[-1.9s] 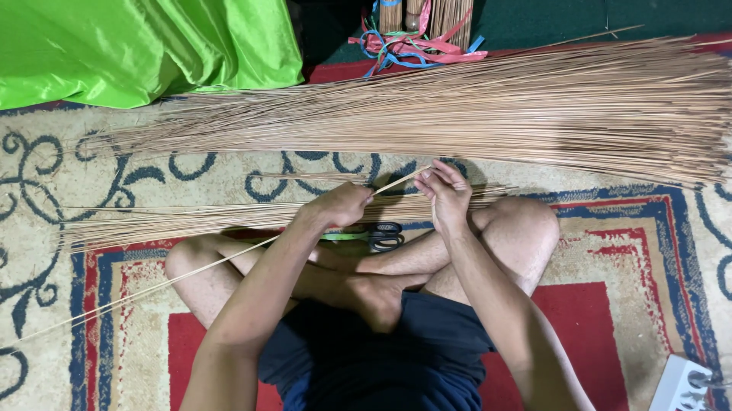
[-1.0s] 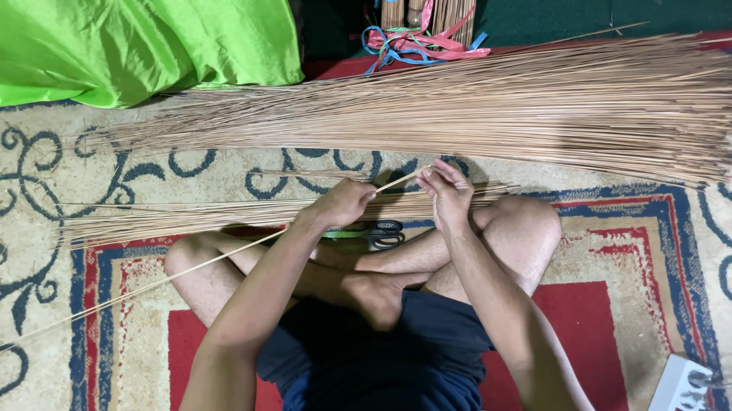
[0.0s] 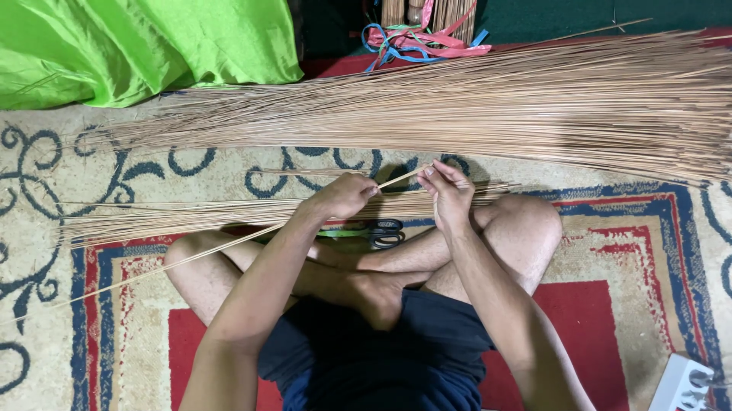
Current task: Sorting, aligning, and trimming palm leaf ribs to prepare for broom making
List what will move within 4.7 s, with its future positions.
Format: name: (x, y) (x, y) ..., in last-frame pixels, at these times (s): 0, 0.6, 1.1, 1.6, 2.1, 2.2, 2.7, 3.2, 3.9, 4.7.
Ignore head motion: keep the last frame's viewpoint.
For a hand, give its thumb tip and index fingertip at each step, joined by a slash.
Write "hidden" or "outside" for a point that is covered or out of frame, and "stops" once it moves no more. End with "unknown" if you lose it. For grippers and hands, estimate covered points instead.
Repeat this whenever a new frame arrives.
long thin palm rib: (217, 248) (215, 256) (212, 242) (207, 239) (206, 240) (205, 240) (208, 234) (209, 231) (239, 198) (287, 187)
left hand: (374, 189)/(368, 203) (373, 187)/(367, 201) (370, 212)/(371, 214) (356, 203)/(364, 197) (354, 196)/(366, 195) (355, 197)/(367, 197) (357, 196)/(367, 196) (357, 202)/(363, 203) (340, 200)/(350, 189) (335, 193)/(341, 190)
right hand: (426, 171)/(434, 160) (425, 174)/(434, 156) (394, 190)/(388, 178) (427, 170)/(417, 169) (427, 162)/(410, 168) (429, 161)/(412, 167) (435, 164)/(412, 171) (427, 171)/(423, 152) (433, 189)/(431, 188) (432, 182)/(433, 181)

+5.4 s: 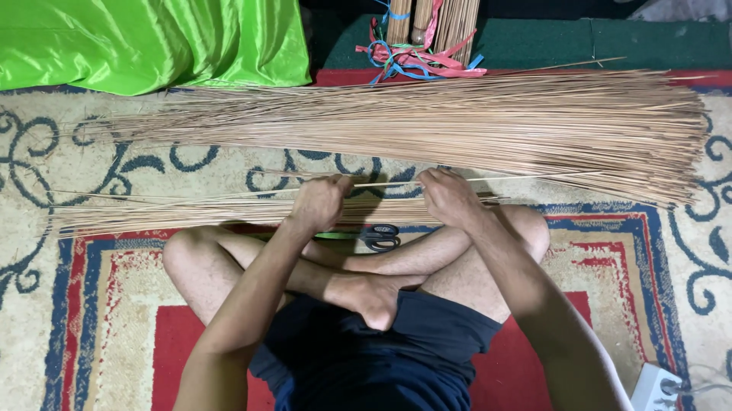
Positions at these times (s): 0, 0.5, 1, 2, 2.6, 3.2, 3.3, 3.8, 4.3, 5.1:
long thin palm rib: (377, 185) (432, 181) (484, 196) (523, 203) (532, 200) (369, 191) (370, 191) (360, 188) (353, 192) (332, 188)
black-handled scissors: (368, 236) (368, 236) (368, 236) (368, 236) (368, 236) (368, 236) (368, 236) (374, 242) (390, 251) (386, 188)
left hand: (340, 194)/(343, 194) (329, 194)/(331, 191) (356, 202)/(360, 195) (344, 207)/(351, 202) (332, 193)/(337, 182) (333, 180)/(334, 170) (333, 180)/(336, 171) (321, 181)/(324, 172) (322, 176)/(326, 167) (331, 191)/(329, 184)
right hand: (427, 191)/(424, 190) (440, 189)/(438, 188) (420, 197)/(417, 196) (391, 204)/(391, 204) (380, 190)/(379, 195) (382, 195)/(378, 207) (381, 194)/(378, 206) (385, 244)/(385, 236) (412, 268)/(416, 262) (387, 201)/(409, 203)

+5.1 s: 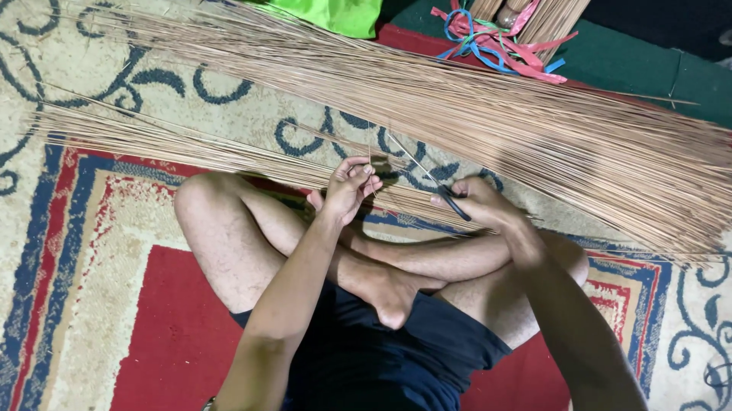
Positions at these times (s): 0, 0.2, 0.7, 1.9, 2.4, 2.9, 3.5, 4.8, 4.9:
long thin palm rib: (369, 164) (373, 161) (380, 169) (384, 172) (380, 170) (380, 168) (380, 168) (368, 197) (368, 198)
black-handled scissors: (437, 185) (428, 186) (418, 183) (418, 183) (413, 180) (414, 179) (414, 179) (388, 216) (387, 216)
left hand: (368, 168)/(367, 159) (371, 169)/(370, 160) (377, 172)/(378, 165) (380, 175)/(383, 168) (375, 174)/(377, 167) (375, 174)/(376, 167) (375, 173)/(376, 167) (363, 179)/(364, 170) (361, 179)/(363, 171)
right hand: (434, 200)/(455, 208) (430, 202)/(450, 210) (428, 195)/(444, 207) (422, 197)/(440, 206) (419, 190)/(437, 201) (423, 189)/(435, 199) (423, 190)/(435, 198) (399, 228)/(410, 210) (400, 229)/(408, 211)

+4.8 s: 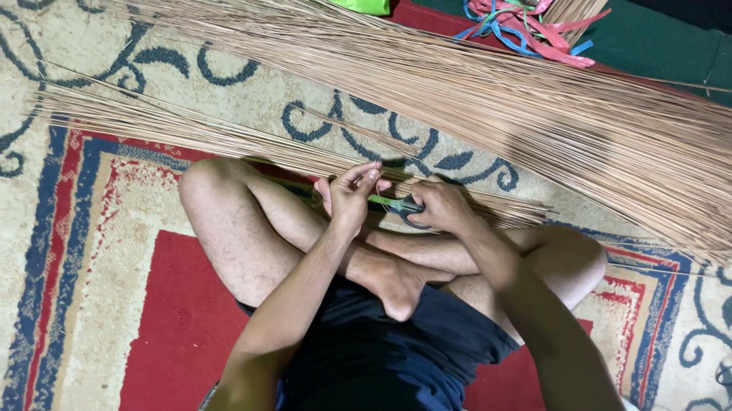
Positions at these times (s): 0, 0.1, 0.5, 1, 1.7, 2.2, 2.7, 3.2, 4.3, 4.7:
long thin palm rib: (379, 190) (379, 190) (370, 177) (521, 201) (535, 201) (416, 171) (368, 165) hidden hidden hidden
left hand: (374, 170)/(376, 161) (372, 170)/(374, 162) (338, 146)/(341, 139) (318, 128)/(294, 138) (337, 151)/(340, 149) (364, 165)/(374, 155) (358, 168)/(362, 164) (359, 163)/(361, 163) stops
right hand: (410, 221)/(421, 203) (411, 222)/(420, 204) (424, 202)/(421, 224) (448, 185)/(451, 187) (474, 187)/(474, 187) (445, 185)/(447, 183) (445, 189)/(445, 184) (560, 185)/(557, 192) (559, 200)/(548, 206) (554, 209)/(550, 215)

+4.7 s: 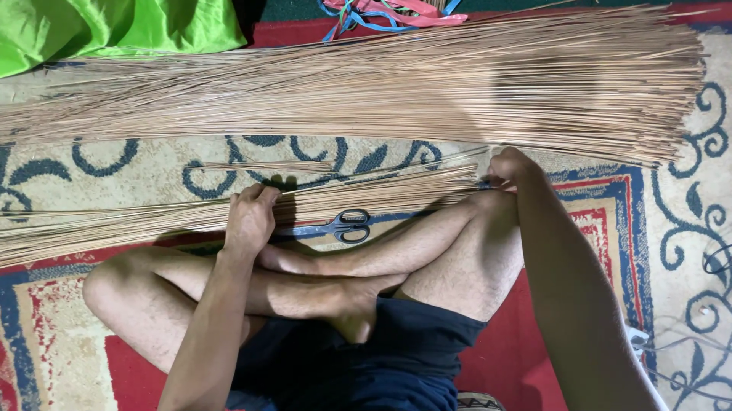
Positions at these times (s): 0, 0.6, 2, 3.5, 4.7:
left hand: (273, 199)/(277, 197) (275, 202)/(279, 199) (275, 200)/(281, 198) (276, 203)/(277, 200) (246, 108)/(248, 97)
right hand: (489, 169)/(488, 175) (485, 180)/(494, 180) (489, 164)/(482, 170) (471, 172)/(472, 170) (330, 108)/(331, 98)

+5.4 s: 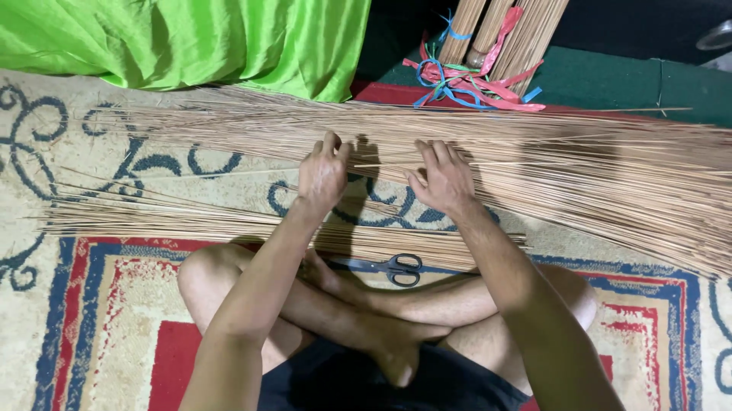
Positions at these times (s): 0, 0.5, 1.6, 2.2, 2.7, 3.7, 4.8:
long thin palm rib: (372, 167) (383, 208) (370, 227) (371, 225) (368, 228) (306, 223) (256, 259)
left hand: (341, 161)/(345, 155) (304, 219)/(306, 215) (339, 224)/(332, 221) (337, 225)/(335, 224) (348, 231)/(344, 232) (348, 232)/(353, 228) (399, 238)/(395, 241)
right hand: (410, 173)/(418, 143) (442, 201)/(448, 201) (424, 219)/(427, 217) (426, 223)/(426, 219) (423, 224)/(425, 221) (455, 233)/(451, 228) (494, 224)/(502, 210)

